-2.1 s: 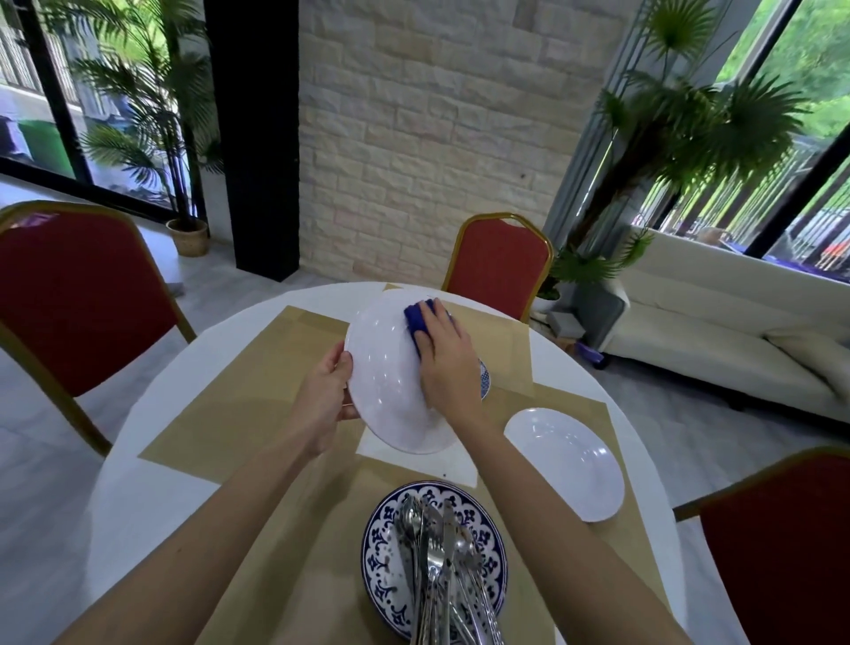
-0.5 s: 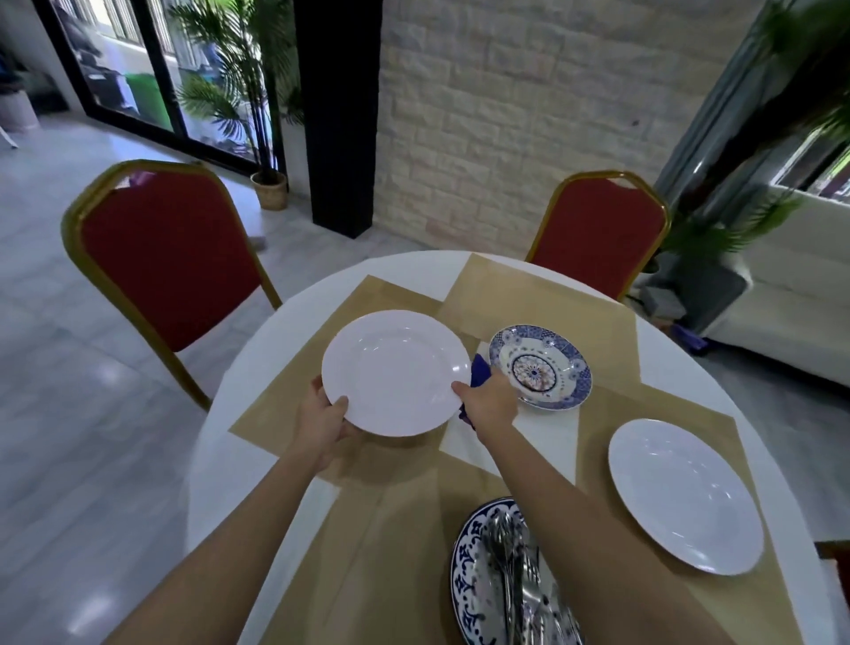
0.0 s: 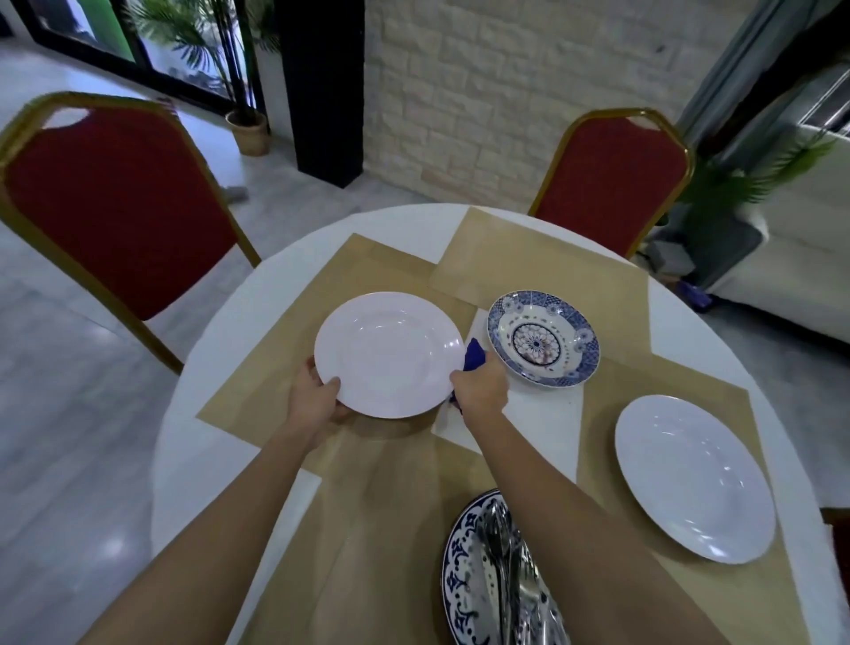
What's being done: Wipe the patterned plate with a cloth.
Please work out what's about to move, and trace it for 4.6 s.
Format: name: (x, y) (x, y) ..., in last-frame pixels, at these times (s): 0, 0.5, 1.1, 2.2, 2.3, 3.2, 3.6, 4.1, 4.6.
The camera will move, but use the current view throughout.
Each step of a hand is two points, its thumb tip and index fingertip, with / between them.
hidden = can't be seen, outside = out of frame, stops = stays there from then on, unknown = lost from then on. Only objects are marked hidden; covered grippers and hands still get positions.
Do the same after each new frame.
blue cloth: (471, 362) (530, 359) (582, 376) (583, 411) (563, 420) (663, 337) (574, 426) (689, 354) (658, 393)
blue-rimmed patterned deep plate: (542, 339) (542, 339) (542, 340) (559, 371) (565, 376) (628, 421) (604, 384) (631, 435) (609, 424)
left hand: (338, 379)/(320, 358) (375, 360)/(368, 325) (515, 358)/(496, 349) (504, 345)/(522, 339) (504, 350)/(530, 345) (564, 374)/(605, 374) (543, 353)/(573, 355) (565, 377)/(604, 387) (557, 369)/(591, 379)
right hand: (455, 379)/(466, 364) (522, 356)/(528, 357) (575, 362)/(581, 365) (588, 431)/(578, 402) (573, 445)/(550, 398) (639, 374)/(664, 315) (571, 458)/(571, 393) (668, 386)/(673, 324) (652, 427)/(641, 370)

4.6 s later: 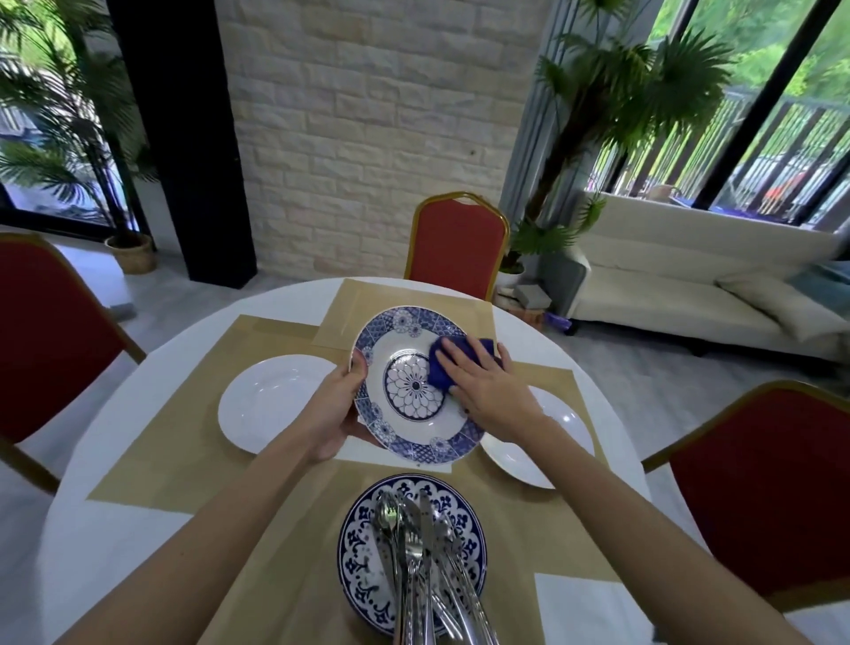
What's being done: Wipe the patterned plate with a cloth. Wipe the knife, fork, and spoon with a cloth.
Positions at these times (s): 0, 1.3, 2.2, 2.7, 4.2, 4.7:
blue cloth: (452, 359) (484, 353) (455, 423) (472, 379) (449, 442) (466, 474)
blue-rimmed patterned deep plate: (418, 384) (425, 353) (420, 374) (435, 375) (410, 399) (411, 401)
left hand: (364, 349)/(392, 353) (373, 339)/(396, 332) (380, 350)/(403, 363) (414, 378)/(418, 389) (384, 416)/(373, 404) (391, 518)/(382, 529)
right hand: (451, 382)/(441, 349) (474, 364)/(484, 341) (461, 390)/(455, 391) (482, 329)/(456, 362) (446, 440)/(444, 424) (469, 452)/(465, 449)

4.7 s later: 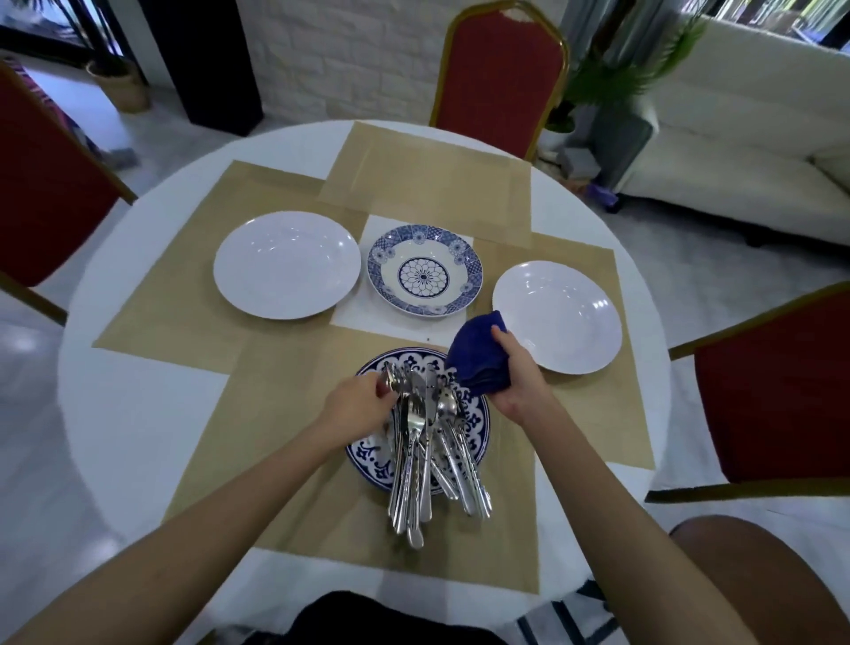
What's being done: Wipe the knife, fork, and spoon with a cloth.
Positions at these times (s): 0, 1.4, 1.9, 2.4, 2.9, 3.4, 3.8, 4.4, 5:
blue cloth: (478, 354) (413, 363) (453, 321) (486, 325) (519, 324) (492, 348) (504, 356) (506, 276) (528, 289)
silver table knife: hidden (399, 349) (407, 364) (427, 371) (457, 348) (422, 312) (412, 335) (478, 369) (480, 354)
left hand: (395, 390)/(386, 399) (370, 401)/(387, 413) (367, 404)/(393, 410) (388, 408)/(406, 400) (414, 376)/(425, 366) (435, 318)/(433, 322) (420, 333)/(432, 336) (487, 355)/(493, 377) (491, 360)/(473, 351)
right hand: (484, 332)/(479, 328) (407, 391)/(394, 363) (443, 333)/(438, 307) (477, 318)/(474, 303) (502, 324)/(505, 311) (478, 351)/(480, 329) (516, 324)/(498, 323) (493, 296)/(480, 279) (514, 286)/(533, 252)

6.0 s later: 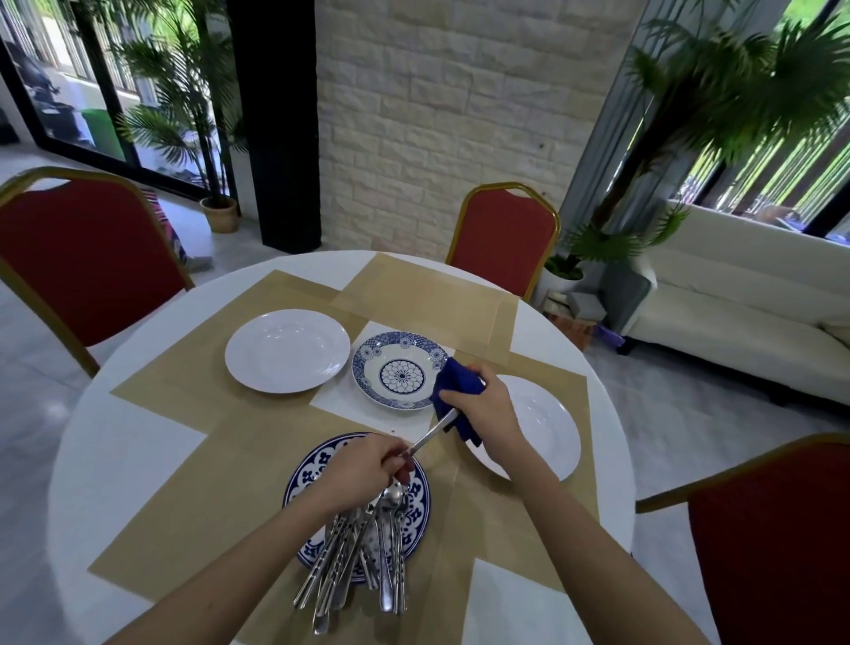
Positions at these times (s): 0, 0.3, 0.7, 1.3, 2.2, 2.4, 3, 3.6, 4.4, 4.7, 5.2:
blue cloth: (456, 394) (463, 432) (460, 444) (473, 458) (453, 462) (439, 473) (426, 488) (404, 442) (416, 412) (391, 426) (421, 404)
silver table knife: (416, 446) (402, 434) (427, 426) (392, 381) (391, 388) stops
silver table knife: hidden hidden hidden hidden hidden hidden hidden (388, 437) (374, 425) (377, 429) (383, 452)
left hand: (402, 456)/(412, 467) (385, 425)/(389, 429) (419, 411)/(424, 433) (388, 396)/(391, 403) (375, 429)/(370, 428) (386, 512)/(365, 513) (358, 524)/(351, 518) (375, 457)/(381, 470) (359, 456)/(376, 471) (362, 453)/(373, 476) (362, 466)/(376, 491)
right hand: (440, 394)/(458, 370) (448, 422)/(454, 413) (454, 426)/(463, 428) (488, 439)/(464, 442) (449, 438)/(440, 447) (438, 439)/(426, 449) (428, 464)/(426, 455) (395, 449)/(394, 423) (411, 414)/(413, 389) (375, 432)/(381, 413) (414, 400)/(414, 385)

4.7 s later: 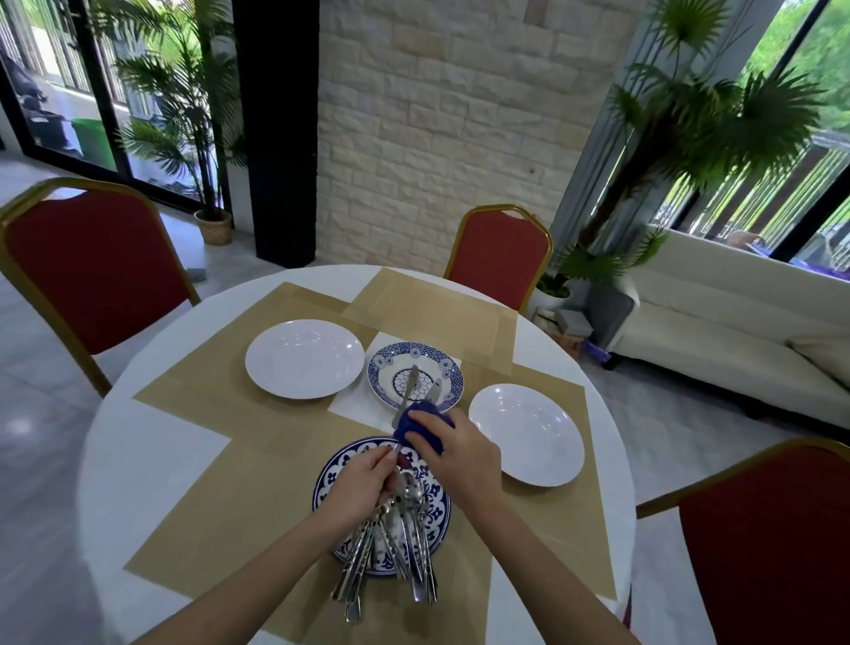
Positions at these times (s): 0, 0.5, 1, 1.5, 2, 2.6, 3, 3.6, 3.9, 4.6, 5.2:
blue cloth: (422, 426) (448, 406) (465, 414) (468, 428) (479, 420) (463, 440) (429, 405) (440, 407) (451, 421) (475, 442) (504, 483)
silver table knife: (409, 428) (415, 450) (419, 452) (419, 457) (400, 447) (371, 435) (413, 443) (413, 448) (412, 456) (407, 395) (413, 389)
left hand: (396, 450)/(406, 473) (396, 463)/(409, 486) (397, 467)/(409, 491) (394, 476)/(401, 501) (420, 471)/(426, 472) (368, 422)/(378, 428) (407, 451)/(414, 467) (422, 462)/(415, 476) (409, 469)/(411, 491) (431, 402)/(441, 407) (411, 401)/(410, 408)
right hand: (410, 430)/(412, 414) (442, 402)/(440, 389) (448, 407)/(461, 391) (446, 414)/(463, 406) (460, 407)/(480, 410) (464, 418)/(470, 415) (413, 411)/(420, 387) (423, 400)/(439, 382) (432, 414)/(449, 395) (466, 424)/(480, 416) (501, 455)/(502, 457)

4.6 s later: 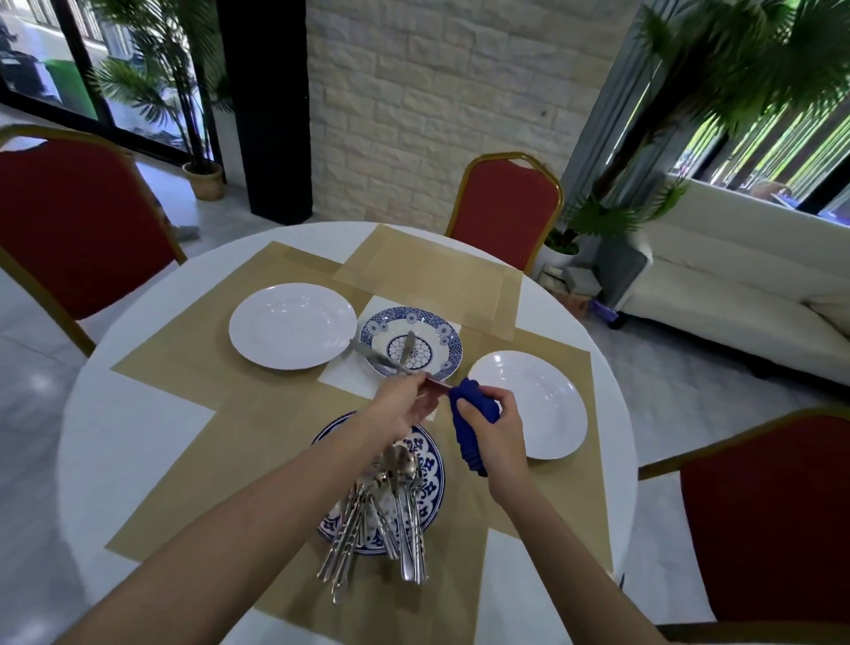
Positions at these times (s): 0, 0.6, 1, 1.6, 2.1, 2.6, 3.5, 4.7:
blue cloth: (471, 419) (502, 458) (490, 465) (460, 464) (464, 467) (408, 430) (421, 411) (465, 437)
silver table knife: hidden hidden hidden hidden hidden (385, 454) (387, 450) (418, 455)
left hand: (425, 375)/(435, 380) (406, 371)/(405, 379) (388, 379)/(392, 375) (414, 491)/(408, 479) (401, 506)/(385, 486) (375, 455)/(385, 458) (389, 449)/(382, 461) (400, 473)/(409, 501)
right hand: (461, 400)/(477, 391) (500, 430)/(501, 431) (488, 437)/(489, 439) (458, 438)/(464, 440) (460, 439)/(466, 446) (394, 432)/(400, 406) (410, 408)/(418, 389) (448, 413)/(457, 415)

